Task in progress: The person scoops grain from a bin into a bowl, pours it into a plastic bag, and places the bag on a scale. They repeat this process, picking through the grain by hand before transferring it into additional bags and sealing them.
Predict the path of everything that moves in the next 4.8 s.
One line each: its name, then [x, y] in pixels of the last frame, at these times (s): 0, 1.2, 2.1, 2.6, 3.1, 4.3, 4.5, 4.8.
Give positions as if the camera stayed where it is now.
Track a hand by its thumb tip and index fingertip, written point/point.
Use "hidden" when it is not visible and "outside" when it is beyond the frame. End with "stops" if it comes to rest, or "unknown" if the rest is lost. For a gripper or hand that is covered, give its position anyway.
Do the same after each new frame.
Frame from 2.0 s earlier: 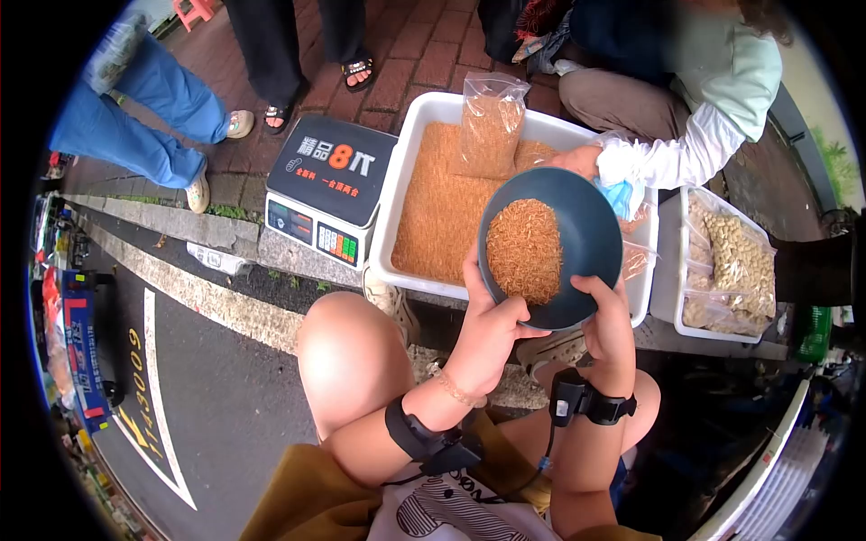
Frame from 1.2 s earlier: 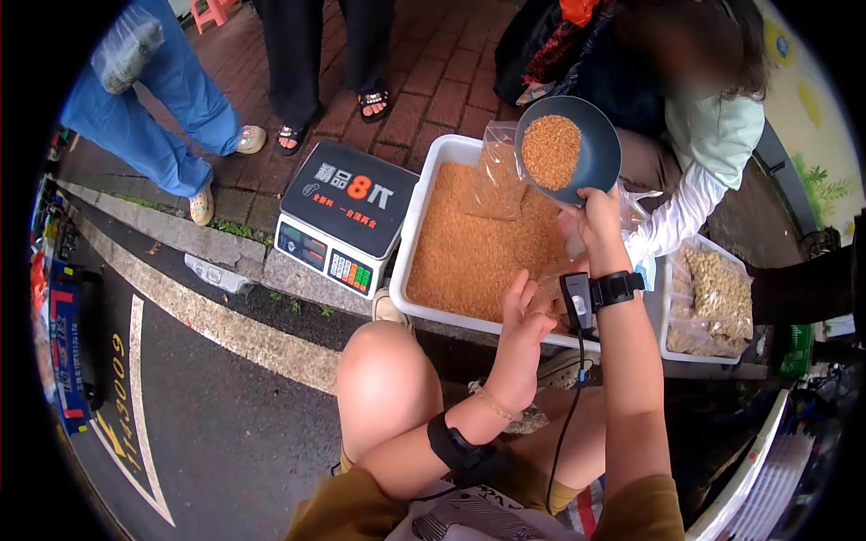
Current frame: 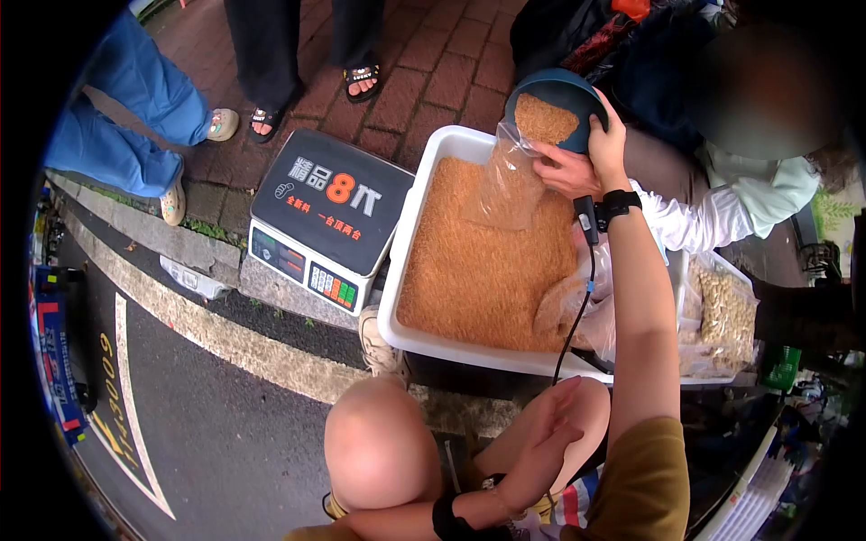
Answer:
blue plastic bowl: [556, 112] [553, 141] [550, 313] [493, 269] [515, 304] [670, 417] [687, 364] [639, 373]
left hand: [579, 425]/[577, 380] [582, 439]/[592, 395] [333, 468]/[317, 393] [348, 450]/[350, 402] [424, 497]/[426, 458] [613, 481]/[613, 364] [657, 420]/[666, 334] [590, 395]/[609, 343]
right hand: [593, 112]/[592, 87] [611, 162]/[596, 119] [563, 317]/[596, 292] [509, 299]/[524, 260] [514, 338]/[541, 310] [703, 436]/[671, 383] [718, 371]/[703, 324] [694, 364]/[682, 340]

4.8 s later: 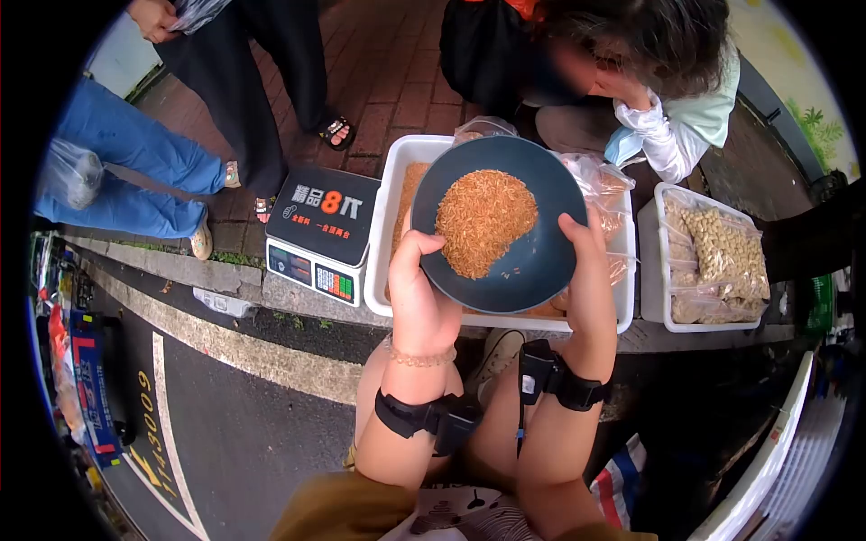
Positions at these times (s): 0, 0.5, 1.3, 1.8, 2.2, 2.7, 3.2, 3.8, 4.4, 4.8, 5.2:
blue plastic bowl: [499, 223] [488, 223] [481, 215] [478, 207] [471, 217] [476, 214] [473, 221] [467, 229] [443, 238] [447, 250] [457, 220]
left hand: [431, 229]/[452, 199] [414, 213]/[433, 189] [426, 217]/[433, 193] [424, 218]/[425, 184] [416, 234]/[411, 177] [418, 231]/[416, 178] [405, 239]/[400, 174] [397, 243]/[397, 179] [369, 209]/[391, 190] [371, 207]/[394, 191] [408, 247]/[395, 190]
right hand: [570, 212]/[560, 201] [566, 217]/[569, 187] [539, 237]/[540, 193] [530, 232]/[539, 187] [526, 242]/[535, 188] [528, 241]/[546, 186] [542, 245]/[551, 204] [536, 253]/[549, 214] [513, 256]/[521, 225] [508, 244]/[509, 214] [513, 236]/[520, 202]

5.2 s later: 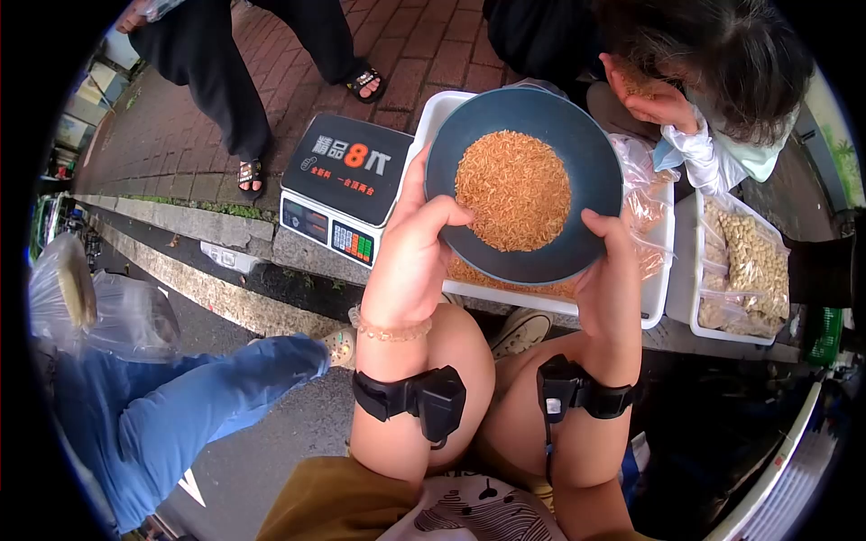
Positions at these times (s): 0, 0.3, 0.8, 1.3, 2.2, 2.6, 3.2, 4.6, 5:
blue plastic bowl: [524, 185] [530, 185] [543, 209] [549, 189] [552, 201] [576, 198] [566, 204] stops
left hand: [464, 211]/[449, 140] [468, 232]/[453, 144] [467, 234]/[461, 145] [488, 219]/[473, 153] [488, 224]/[475, 142] [496, 239]/[471, 132] [492, 242]/[469, 144] [487, 241]/[474, 142] [494, 236]/[487, 153]
right hand: [589, 214]/[593, 175] [589, 234]/[606, 171] [616, 233]/[608, 193] [630, 207]/[604, 194] [609, 250]/[624, 178] [634, 261]/[661, 173] [626, 253]/[638, 177] [631, 237]/[639, 192] [626, 244]/[631, 193]

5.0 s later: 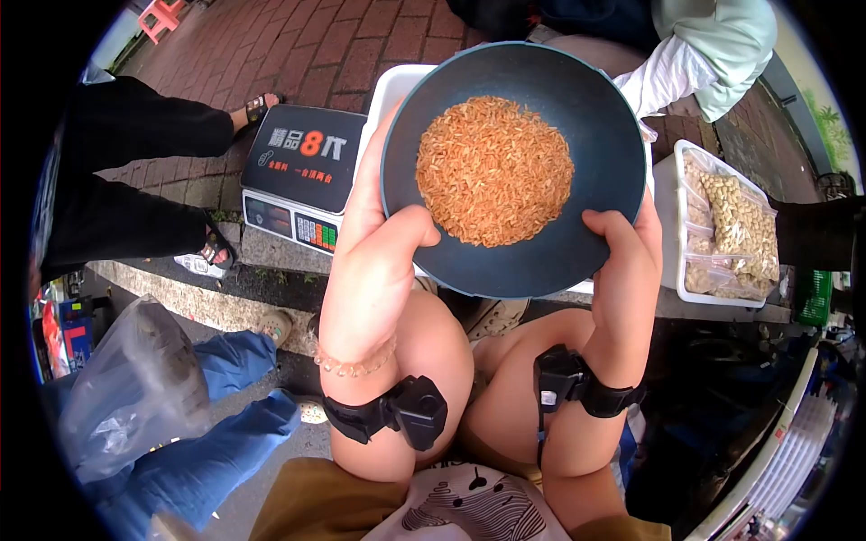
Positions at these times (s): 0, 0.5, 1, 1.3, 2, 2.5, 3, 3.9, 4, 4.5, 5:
blue plastic bowl: [513, 170] [506, 176] [511, 194] [502, 180] [469, 135] [503, 171] [476, 146] [512, 167] [528, 173] [523, 167] [513, 163]
left hand: [428, 217]/[415, 120] [426, 185]/[419, 116] [419, 141]/[445, 122] [382, 128]/[423, 109] [337, 132]/[372, 111] [395, 164]/[396, 119] [372, 161]/[384, 127] [436, 159]/[447, 125] [457, 168]/[444, 127] [432, 163]/[451, 139] [410, 156]/[438, 130]
right hand: [596, 211]/[598, 151] [626, 194]/[650, 140] [514, 248]/[486, 224] [554, 239]/[533, 208] [622, 210]/[620, 177] [587, 215]/[601, 149] [558, 223]/[610, 135] [607, 212]/[624, 149] [568, 210]/[587, 148] [530, 249]/[505, 220] [661, 204]/[667, 180]

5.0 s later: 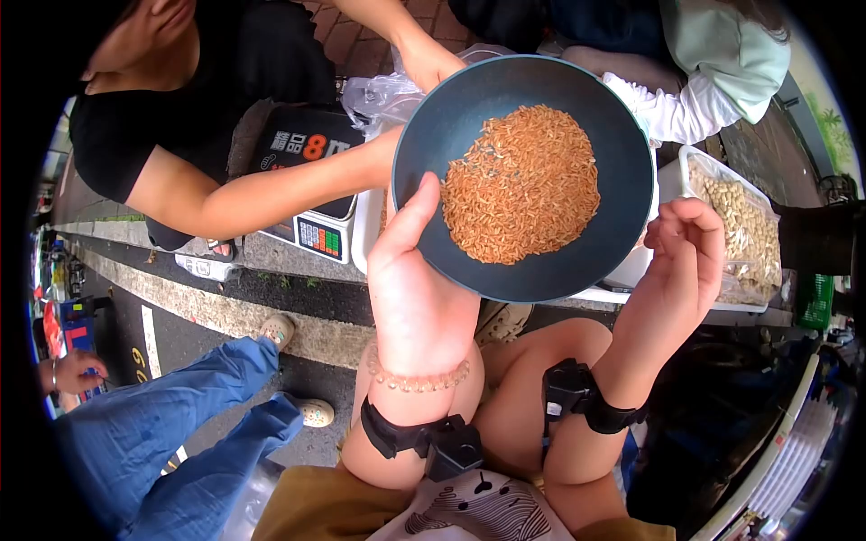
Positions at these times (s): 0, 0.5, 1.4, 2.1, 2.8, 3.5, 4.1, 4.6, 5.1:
blue plastic bowl: [524, 179] [538, 184] [423, 238] stops
left hand: [420, 172]/[449, 144] [440, 173]/[465, 139] [554, 213]/[580, 216] [582, 205]/[601, 217] [559, 205]/[590, 216] [549, 204]/[581, 211] [559, 205]/[588, 212] [551, 205]/[575, 210] [552, 211]/[572, 215]
right hand: [671, 222]/[678, 199] [665, 221]/[668, 192] [522, 221]/[511, 230] [573, 207]/[544, 248] [557, 214]/[521, 232] [547, 215]/[514, 228] [548, 211]/[523, 234] [556, 207]/[531, 232] [556, 221]/[517, 210]

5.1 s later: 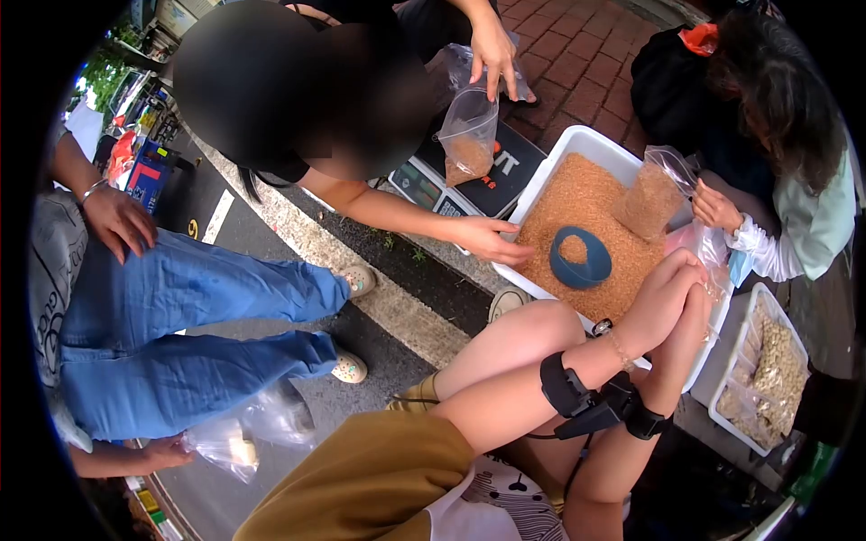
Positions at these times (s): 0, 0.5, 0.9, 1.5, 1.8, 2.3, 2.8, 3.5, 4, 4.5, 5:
right hand: [686, 278]/[665, 264] [689, 268]/[668, 269] [683, 267]/[666, 278] [679, 262]/[663, 269] [679, 264]/[663, 268] [682, 260]/[663, 262] [679, 264]/[662, 266] stops

